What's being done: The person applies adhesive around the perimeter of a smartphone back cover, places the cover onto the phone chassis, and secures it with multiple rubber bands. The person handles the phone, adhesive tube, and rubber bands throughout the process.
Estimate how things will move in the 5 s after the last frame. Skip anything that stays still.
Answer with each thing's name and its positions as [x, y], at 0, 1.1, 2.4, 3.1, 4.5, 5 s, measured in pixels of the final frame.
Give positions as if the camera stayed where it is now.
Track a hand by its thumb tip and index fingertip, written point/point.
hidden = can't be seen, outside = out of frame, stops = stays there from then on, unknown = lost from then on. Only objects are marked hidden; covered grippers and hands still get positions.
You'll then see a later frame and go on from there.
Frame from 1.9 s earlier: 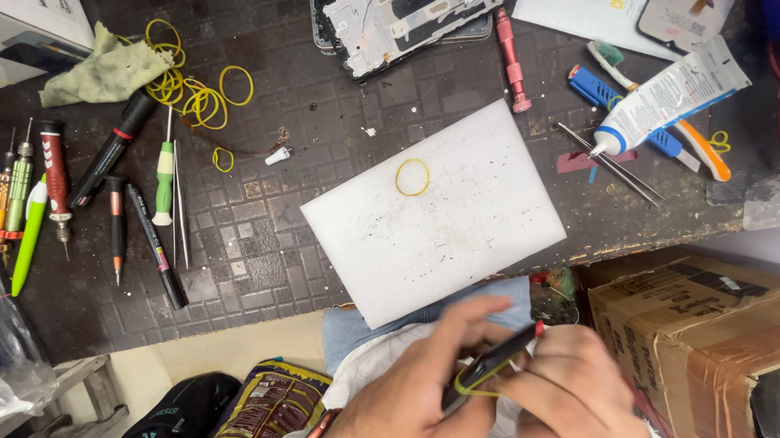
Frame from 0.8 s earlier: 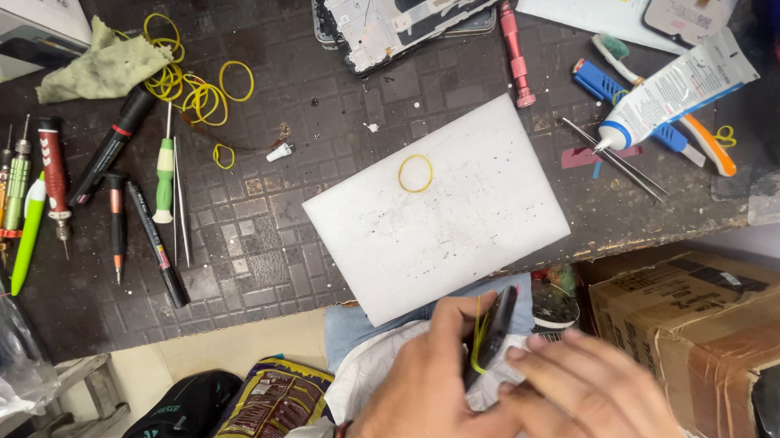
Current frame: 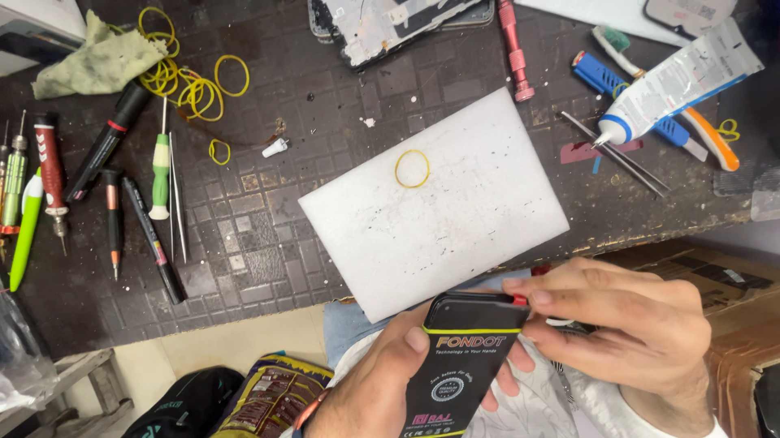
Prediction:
black smartphone with printed screen film: [461, 367] [461, 373] [402, 341] [361, 327] [445, 319] [472, 331]
white foam pad: [434, 204] [434, 204] [385, 196] [373, 191] stops
yellow rubber band: [472, 331] [450, 339] [413, 326] [365, 295] [454, 263] [495, 289]
yellow rubber band: hidden hidden hidden [395, 71] [571, 253] [438, 339]
yellow rubber band: hidden hidden hidden [400, 91] [418, 78] [418, 78]
yellow rubber band: hidden hidden hidden [386, 64] [402, 45] [402, 45]
left hand: [411, 319]/[507, 299] [422, 327]/[502, 311] [325, 345]/[438, 326] [292, 330]/[395, 302] [376, 288]/[488, 309] [413, 304]/[464, 297]
right hand: [527, 331]/[541, 288] [485, 349]/[486, 318] [167, 75]/[144, 55] [405, 84]/[410, 74] [636, 214]/[634, 253] [512, 398]/[479, 356]

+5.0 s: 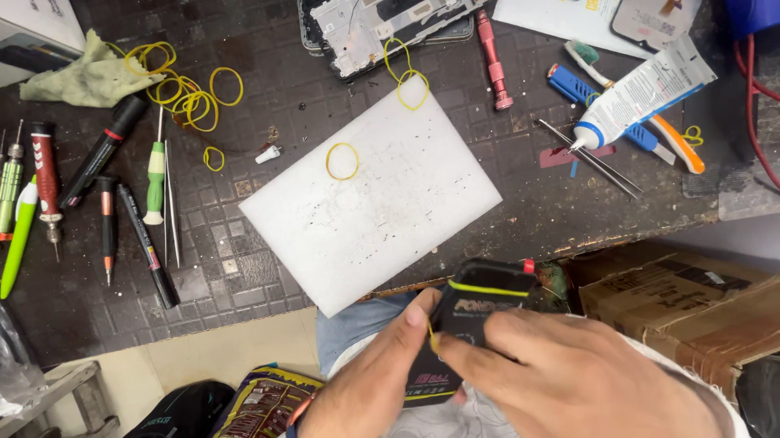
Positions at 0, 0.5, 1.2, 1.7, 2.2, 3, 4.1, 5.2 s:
black smartphone with printed screen film: [466, 331] [480, 348] [498, 391] [486, 335] [467, 318] [449, 325] [484, 307] [390, 283]
yellow rubber band: [487, 290] [487, 305] [503, 385] [509, 314] [482, 280] [462, 257] [569, 283] [421, 347]
yellow rubber band: [433, 338] [467, 362] [509, 307] [475, 337] [465, 321] [451, 306] [515, 298] [408, 314]
left hand: [408, 304]/[458, 298] [452, 354]/[494, 325] [502, 400]/[504, 331] [475, 394]/[454, 298] [504, 369]/[494, 293] [406, 308]/[501, 305] [324, 303]/[440, 275] [328, 266]/[438, 248]
right hand: [504, 395]/[473, 353] [487, 372]/[493, 363] [562, 255]/[536, 263] [490, 402]/[487, 358] [502, 330]/[514, 323] [527, 321]/[520, 317] [565, 302]/[551, 263] [413, 117]/[423, 107]

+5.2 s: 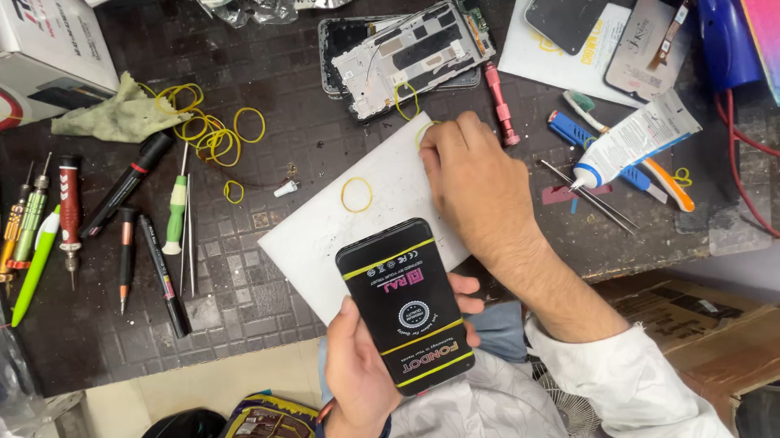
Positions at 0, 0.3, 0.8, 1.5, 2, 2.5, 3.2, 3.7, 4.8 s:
black smartphone with printed screen film: [405, 307] [430, 306] [469, 323] [467, 356] [459, 349] [502, 370] [465, 399] [505, 381] [477, 362]
yellow rubber band: [435, 369] [449, 374] [472, 392] [441, 417] hidden hidden hidden hidden [457, 429]
yellow rubber band: [422, 337] [441, 339] [470, 356] [429, 383] hidden hidden hidden hidden [464, 395]
yellow rubber band: [427, 134] [476, 251] [523, 276] [435, 353] [517, 327] [499, 382] [563, 358] [496, 388] [474, 357]
left hand: [346, 290]/[448, 274] [363, 279]/[470, 270] [411, 286]/[509, 281] [419, 309]/[463, 302] [468, 360]/[492, 311] [489, 416]/[479, 328] [491, 425]/[532, 385] [487, 421]/[469, 350] [430, 349]/[458, 298]
right hand: [424, 152]/[433, 143] [484, 248]/[479, 257] [534, 262]/[502, 274] [503, 419]/[459, 373] [628, 267]/[600, 267] [538, 437]/[529, 418] [643, 330]/[626, 353] outside/[497, 423] [539, 359]/[534, 355]

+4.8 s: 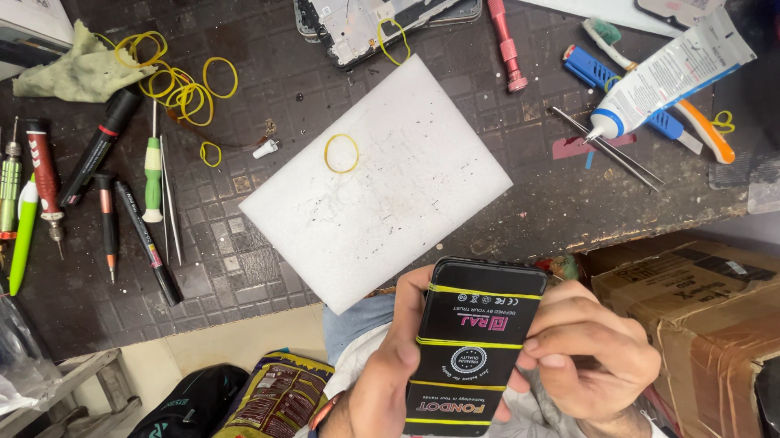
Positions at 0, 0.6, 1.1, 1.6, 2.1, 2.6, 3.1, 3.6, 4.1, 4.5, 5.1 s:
black smartphone with printed screen film: [473, 349] [489, 373] [422, 329] [393, 337] [399, 322] [435, 324] [466, 357] [427, 337] [443, 346] [456, 355] [482, 370]
yellow rubber band: [447, 422] [393, 349] [348, 289] [356, 297] [373, 281] [419, 274] [472, 309] [360, 291] hidden hidden hidden
yellow rubber band: [457, 386] [469, 407] [403, 323] [389, 333] [399, 319] [437, 318] [468, 352] [407, 325] hidden hidden hidden
yellow rubber band: [469, 344] [487, 369] [448, 355] [418, 364] [420, 351] [452, 357] [465, 387] [456, 358] hidden hidden hidden
yellow rubber band: [394, 41] [394, 41] [394, 41] [394, 41] [384, 59] [485, 262] [481, 262] [415, 340] [442, 359] [464, 375] [506, 404]
left hand: [417, 339]/[455, 277] [453, 373]/[479, 322] [374, 409]/[420, 265] [288, 354]/[426, 279] [285, 320]/[393, 229] [344, 272]/[468, 263] [396, 302]/[504, 302] [310, 323]/[430, 282] outside/[507, 434] [526, 434]/[533, 390] [544, 426]/[541, 384]
right hand: [543, 345]/[539, 340] [529, 347]/[505, 304] [480, 383]/[494, 340] [432, 75]/[428, 27] [406, 41]/[416, 40] [502, 250]/[490, 270] [573, 338]/[541, 277] [521, 388]/[514, 358] outside/[665, 426] outside/[577, 427] [723, 414]/[687, 405]

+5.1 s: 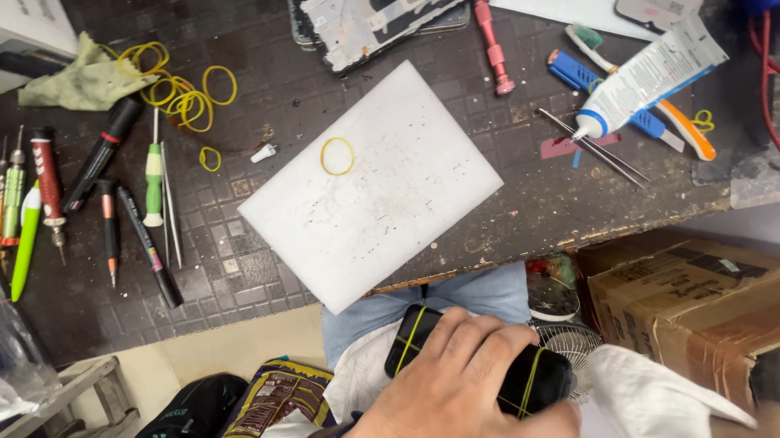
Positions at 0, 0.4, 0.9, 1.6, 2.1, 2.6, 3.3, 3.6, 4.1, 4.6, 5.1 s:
black smartphone with printed screen film: [478, 365] [501, 372] [462, 421] [444, 419] [527, 395] [481, 358] [496, 375] [493, 370] [491, 366] [493, 365] [467, 347]
yellow rubber band: hidden hidden hidden hidden hidden [503, 372] [494, 370] [491, 365] [491, 360] [486, 358] [482, 335]
yellow rubber band: [502, 399] [568, 411] [516, 398] [488, 402] [533, 379] [478, 350] [485, 361] [485, 356] [484, 351] [477, 350] [455, 337]
left hand: [539, 418]/[535, 377] [530, 435]/[551, 416] [400, 375]/[448, 401] [528, 393]/[546, 385] [537, 406]/[543, 367] [477, 337]/[463, 309] [411, 331]/[441, 321] [397, 316]/[439, 314] [399, 344]/[445, 317] [405, 335]/[434, 322] [460, 359]/[484, 275]
right hand: [713, 404]/[679, 397] [671, 371]/[641, 367] [657, 408]/[591, 341] [563, 364]/[528, 362] [608, 339]/[577, 333] [544, 355]/[522, 325] [555, 364]/[535, 349] [552, 362]/[539, 345] [555, 357]/[536, 345] [551, 359]/[538, 347] [540, 351]/[523, 327]

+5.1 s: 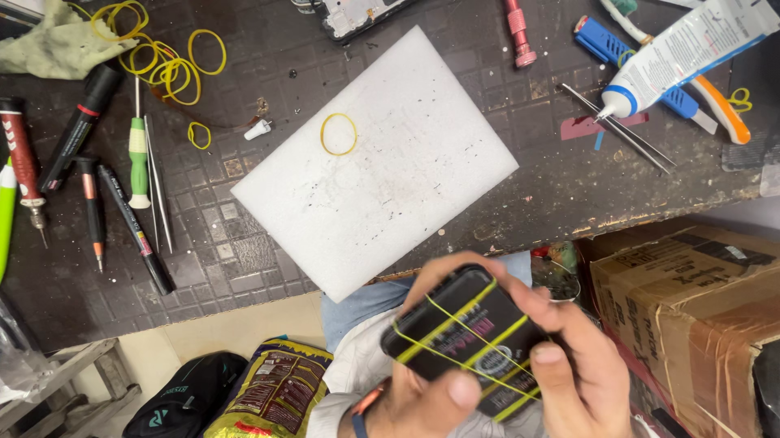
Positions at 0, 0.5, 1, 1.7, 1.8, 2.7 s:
black smartphone with printed screen film: [473, 347] [427, 323] [423, 324] [518, 377] stops
yellow rubber band: hidden [463, 332] [457, 336] [515, 424] stops
yellow rubber band: [494, 343] [400, 325] [396, 320] [517, 377] [516, 379] [522, 383]
yellow rubber band: [463, 346] [424, 332] [416, 334] [532, 360] [533, 359] [547, 369]
left hand: [471, 376]/[494, 273] [342, 330]/[360, 257] [330, 330]/[367, 243] [448, 279]/[555, 294] [447, 279]/[558, 297] [459, 283]/[574, 327]
right hand: [548, 348]/[530, 320] [487, 388]/[554, 356] [488, 405]/[531, 381] [575, 263]/[541, 293] [573, 270]/[549, 297] [623, 309]/[556, 327]

